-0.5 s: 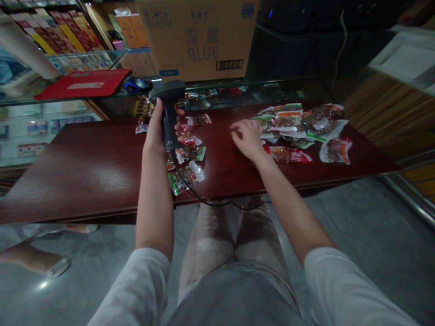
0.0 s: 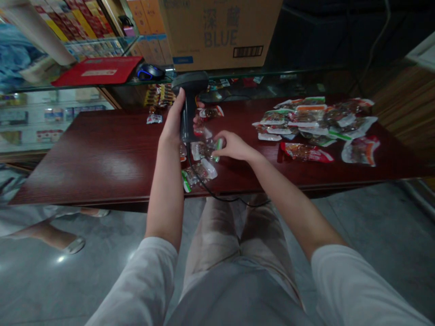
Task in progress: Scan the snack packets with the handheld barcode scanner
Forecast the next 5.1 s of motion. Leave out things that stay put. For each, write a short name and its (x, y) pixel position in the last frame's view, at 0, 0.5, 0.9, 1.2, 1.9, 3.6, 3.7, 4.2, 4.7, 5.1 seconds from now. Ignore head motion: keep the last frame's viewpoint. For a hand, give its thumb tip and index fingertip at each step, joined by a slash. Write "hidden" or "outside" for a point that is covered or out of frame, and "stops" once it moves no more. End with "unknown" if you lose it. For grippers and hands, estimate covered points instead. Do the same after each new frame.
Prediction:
black handheld barcode scanner: (188, 98) (207, 114) (222, 127) (223, 126) (223, 126) (184, 102) (185, 106) stops
green-edged clear snack packet: (206, 149) (236, 137) (251, 126) (248, 130) (247, 130) (269, 124) (270, 123) (276, 122) stops
red-edged clear snack packet: (211, 112) (211, 112) (211, 112) (211, 112) (211, 112) (211, 112) (211, 112) (211, 109) (218, 125) (219, 126)
right hand: (213, 155)/(215, 142) (241, 139)/(243, 132) (249, 127)/(253, 121) (248, 134)/(248, 124) (248, 135)/(247, 124) (269, 118)/(275, 107) (252, 119)/(252, 111) (212, 115)/(214, 108) (226, 136)/(227, 128) (225, 135)/(227, 126)

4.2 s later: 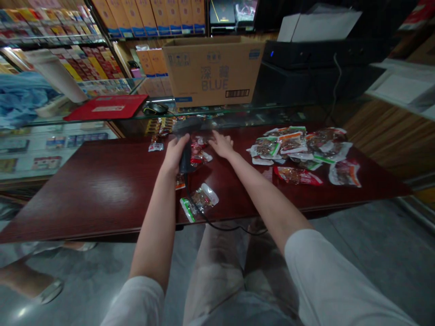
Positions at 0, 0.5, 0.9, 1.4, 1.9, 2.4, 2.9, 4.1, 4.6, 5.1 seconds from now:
black handheld barcode scanner: (186, 139) (188, 140) (188, 139) (194, 143) (210, 152) (215, 156) (213, 152) (179, 142) (203, 146) (222, 159)
red-edged clear snack packet: (209, 140) (217, 155) (217, 155) (242, 144) (248, 144) (243, 149) (250, 140) (266, 145) hidden hidden
red snack packet: (197, 152) (197, 152) (197, 152) (197, 152) hidden hidden hidden hidden (245, 135) (255, 145)
left hand: (190, 132)/(192, 138) (194, 133)/(195, 140) (194, 134)/(194, 141) (200, 137)/(199, 147) (219, 147)/(216, 156) (226, 152)/(220, 160) (222, 147)/(219, 156) (183, 132)/(190, 141) (209, 140)/(211, 151) (234, 156)/(228, 165)
right hand: (210, 142)/(211, 135) (223, 160)/(224, 153) (223, 160)/(224, 151) (240, 150)/(246, 142) (241, 151)/(246, 143) (237, 154)/(240, 145) (248, 147)/(250, 133) unknown

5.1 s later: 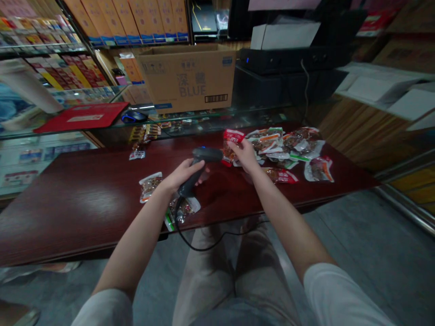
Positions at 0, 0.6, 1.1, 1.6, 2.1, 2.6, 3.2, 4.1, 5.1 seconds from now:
black handheld barcode scanner: (199, 165) (194, 163) (173, 154) (167, 152) (171, 154) (194, 160) (197, 162) (172, 153) (161, 159)
red snack packet: (232, 149) (243, 144) (257, 144) stops
orange-edged clear snack packet: (178, 170) (178, 170) (178, 170) (186, 170) (214, 149) (230, 148) (230, 150) (267, 138) (267, 139)
green-edged clear snack packet: (183, 211) (183, 211) (183, 211) (183, 211) (183, 211) (183, 211) (183, 211) (183, 211) (185, 193)
left hand: (209, 161)/(207, 170) (203, 157)/(202, 166) (178, 143)/(183, 155) (170, 140)/(178, 151) (176, 143)/(182, 153) (201, 154)/(203, 164) (207, 160)/(205, 167) (178, 142)/(181, 152) (163, 150)/(168, 157)
right hand: (227, 140)/(229, 141) (240, 136)/(249, 127) (265, 134)/(268, 131) (190, 168)/(198, 162) (216, 151)/(222, 146) (231, 145)/(234, 143) (228, 145)/(231, 147) (272, 133)/(276, 135) (189, 193)/(196, 186)

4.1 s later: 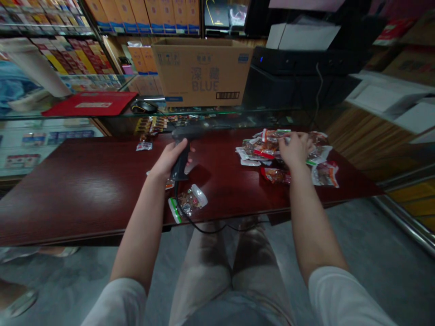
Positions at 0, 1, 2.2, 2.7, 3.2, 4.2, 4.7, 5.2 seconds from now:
black handheld barcode scanner: (182, 147) (170, 152) hidden (165, 143) (190, 147) (205, 158) (204, 155) (194, 152)
green-edged clear snack packet: (188, 203) (190, 187) (213, 163) (212, 163) (229, 151) (237, 146) (268, 144) (273, 152)
left hand: (190, 136)/(190, 146) (172, 143)/(177, 150) unknown
right hand: (281, 135)/(284, 137) (195, 188)/(202, 182) (217, 165)/(222, 159) (216, 165)/(221, 158) (226, 154)/(235, 148) (235, 149)/(240, 139) (270, 142)/(278, 136) (274, 148)/(269, 140)

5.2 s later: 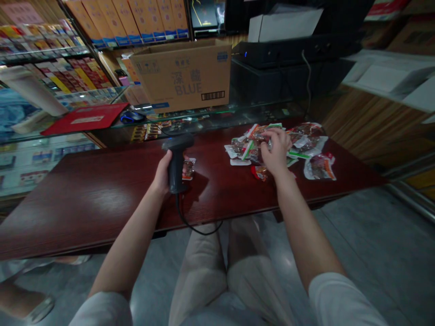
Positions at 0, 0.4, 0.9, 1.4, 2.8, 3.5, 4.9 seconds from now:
green-edged clear snack packet: (260, 149) (257, 164) stops
orange-edged clear snack packet: (188, 168) (185, 170) (202, 158) (242, 147) (232, 183) stops
small brown snack packet: (170, 157) (170, 157) (170, 157) (170, 157) hidden (199, 167) (213, 159)
left hand: (170, 147)/(187, 159) (165, 143)/(183, 156) (168, 146)/(182, 158) (181, 151)/(192, 161) (178, 155)/(179, 159) (174, 153)/(180, 156) (178, 157)/(189, 164)
right hand: (262, 144)/(257, 137) (190, 163)/(193, 154) (206, 156)/(207, 147) (243, 142)/(252, 141) (249, 148)/(245, 141) (205, 169)/(204, 155) (224, 149)/(216, 146)

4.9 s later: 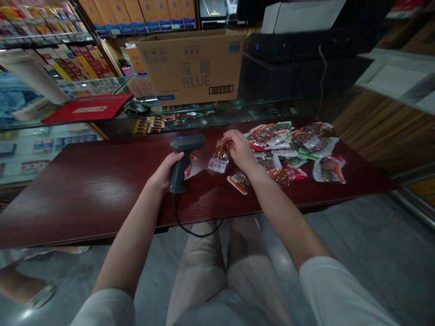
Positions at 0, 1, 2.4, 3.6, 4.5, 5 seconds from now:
black handheld barcode scanner: (183, 157) (189, 160) (191, 155) (256, 173) (251, 172) (290, 158)
small brown snack packet: (220, 156) (222, 157) (222, 167) (201, 153) (200, 156) hidden
left hand: (185, 152)/(195, 160) (193, 153)/(199, 164) (189, 150)/(198, 147) (202, 163)/(195, 153) (201, 164)/(198, 152) unknown
right hand: (231, 146)/(223, 143) (231, 146)/(221, 144) (189, 173)/(191, 164) (250, 182)/(241, 173) (245, 182)/(238, 173) (283, 166)/(273, 164)

